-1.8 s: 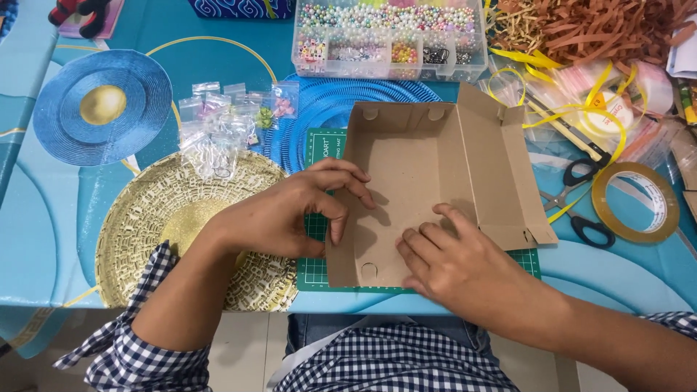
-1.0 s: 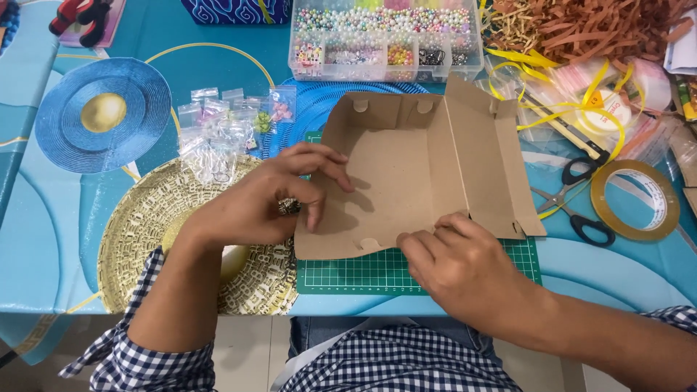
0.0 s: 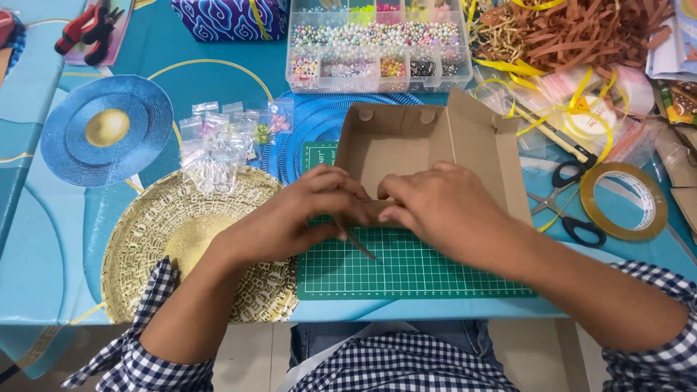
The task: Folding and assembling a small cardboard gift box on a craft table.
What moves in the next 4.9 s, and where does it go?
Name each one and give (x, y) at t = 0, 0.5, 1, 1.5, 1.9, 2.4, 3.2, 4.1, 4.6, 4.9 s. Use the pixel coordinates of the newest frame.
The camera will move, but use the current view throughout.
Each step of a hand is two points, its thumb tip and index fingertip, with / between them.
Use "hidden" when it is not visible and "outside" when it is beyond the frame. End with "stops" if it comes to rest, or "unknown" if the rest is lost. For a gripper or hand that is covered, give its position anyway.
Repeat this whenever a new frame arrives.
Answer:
brown cardboard gift box: (427, 166) (417, 147) (417, 146) (420, 132) (424, 140) (426, 136) (430, 144) (431, 130) (433, 139) (433, 138)
left hand: (348, 237)/(363, 225) (356, 206)/(360, 168) (358, 194)/(366, 193) (363, 191)/(375, 187) (370, 208)/(381, 201) (367, 205)/(372, 205) (352, 237)/(349, 229) (377, 192)/(371, 187) (380, 198)/(378, 201) (379, 203)/(375, 213)
right hand: (384, 217)/(392, 202) (385, 196)/(380, 177) (377, 201)/(372, 198) (397, 202)/(388, 202) (379, 222)/(379, 215) (374, 227)/(396, 212) (419, 189)/(410, 196) (403, 202)/(405, 197) (392, 214)/(392, 217) (388, 222)/(385, 212)

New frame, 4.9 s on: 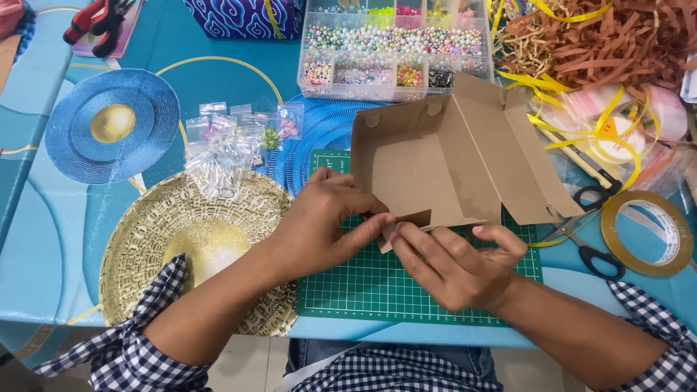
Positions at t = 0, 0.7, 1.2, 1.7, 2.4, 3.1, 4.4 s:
left hand: (391, 223)/(385, 232) (391, 216)/(389, 225) (388, 215)/(387, 216) (384, 214)/(387, 219) (382, 224)/(392, 211) (378, 207)/(377, 199) (409, 230)/(430, 233)
right hand: (399, 244)/(396, 233) (408, 245)/(397, 243) (407, 239)/(400, 238) (404, 239)/(399, 238) (406, 215)/(412, 204) (466, 218)/(483, 201) (439, 210)/(449, 184)

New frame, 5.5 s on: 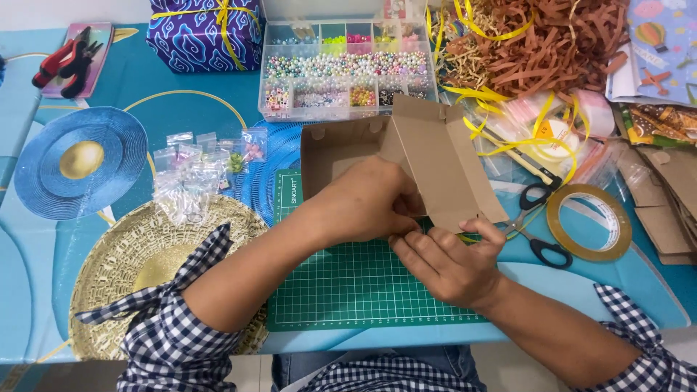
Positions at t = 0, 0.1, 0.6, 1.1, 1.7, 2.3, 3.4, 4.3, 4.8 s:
brown cardboard gift box: (399, 166) (397, 162) (383, 171) (376, 173) (376, 178) (371, 181) (373, 174) (370, 182) (369, 211)
left hand: (410, 222)/(415, 214) (405, 215)/(411, 211) (377, 220)/(385, 221) (377, 218)/(388, 223) (381, 215)/(388, 222) (383, 214)/(385, 227) (384, 217)/(393, 221) (394, 249)/(388, 239) (315, 123)/(323, 146)
right hand: (407, 235)/(398, 241) (408, 234)/(398, 236) (407, 239)/(392, 241) (397, 257)/(396, 240) (404, 255)/(397, 240) (406, 256)/(399, 246) (403, 232)/(402, 235) (408, 233)/(402, 229) (464, 163)/(465, 220)

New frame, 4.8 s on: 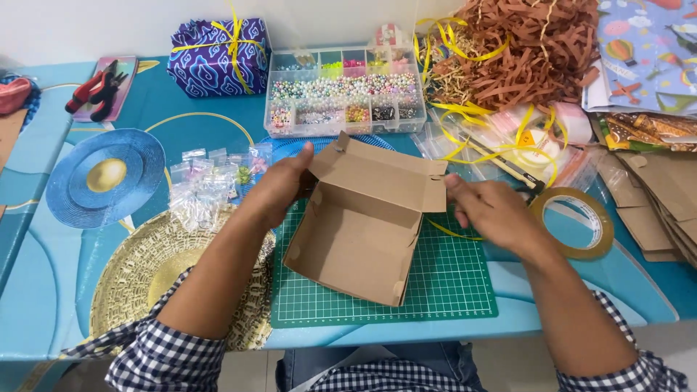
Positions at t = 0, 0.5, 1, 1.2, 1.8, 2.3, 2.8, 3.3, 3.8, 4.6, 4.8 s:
brown cardboard gift box: (365, 218) (373, 210) (360, 182) (366, 189) (361, 199) (373, 195) (376, 192) stops
left hand: (314, 138)/(323, 160) (298, 151)/(323, 153) (300, 151)/(316, 146) (314, 157)/(327, 155) (294, 159)/(311, 145) (308, 164)/(312, 159) (307, 157)/(308, 156) (317, 160)/(316, 155) (316, 161)/(310, 165) stops
right hand: (450, 171)/(455, 224) (444, 179)/(452, 197) (408, 156)/(422, 165) (429, 136)/(472, 89) (310, 119)/(285, 128) (348, 137)/(335, 151) (337, 145)/(326, 138) (340, 148)/(357, 125) (334, 160)/(359, 144) (337, 160)/(340, 158) (341, 159)/(345, 155)

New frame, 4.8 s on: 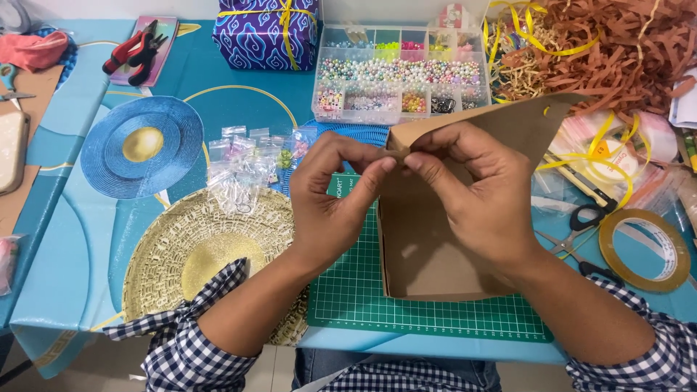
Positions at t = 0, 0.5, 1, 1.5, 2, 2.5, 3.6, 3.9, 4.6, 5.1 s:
brown cardboard gift box: (453, 200) (454, 202) (455, 202) (464, 198) (473, 196) (468, 182) (444, 179) (442, 180) (452, 197) (487, 177)
left hand: (388, 162)/(382, 163) (386, 163)/(376, 171) (392, 166)/(391, 163) (399, 173)/(392, 161) (423, 193)/(399, 142) (405, 173)/(409, 147) (402, 183)/(406, 157) (392, 182)/(399, 146) (401, 181)/(400, 125) (423, 121)/(430, 103)
right hand: (412, 157)/(417, 154) (406, 163)/(414, 161) (414, 160)/(418, 159) (422, 160)/(416, 164) (423, 176)/(417, 170) (430, 169)/(415, 157) (419, 177)/(415, 144) (411, 193)/(409, 163) (438, 158)/(447, 138) (477, 103)/(463, 84)

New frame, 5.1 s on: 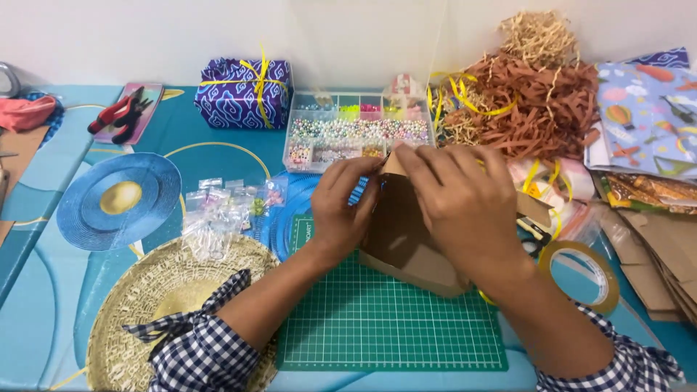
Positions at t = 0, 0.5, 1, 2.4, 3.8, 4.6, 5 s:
brown cardboard gift box: (430, 220) (424, 213) (427, 214) (397, 207) (387, 210) (382, 216) (377, 214)
left hand: (377, 174)/(380, 160) (375, 171)/(378, 155) (379, 170)/(380, 164) (394, 175)/(392, 129) (439, 174)/(462, 173) (446, 173)/(448, 184) (437, 205)/(416, 211)
right hand: (414, 161)/(401, 147) (388, 150)/(389, 145) (401, 153)/(393, 146) (457, 176)/(462, 160) (440, 203)/(481, 177) (453, 186)/(455, 180) (451, 192)/(454, 187)

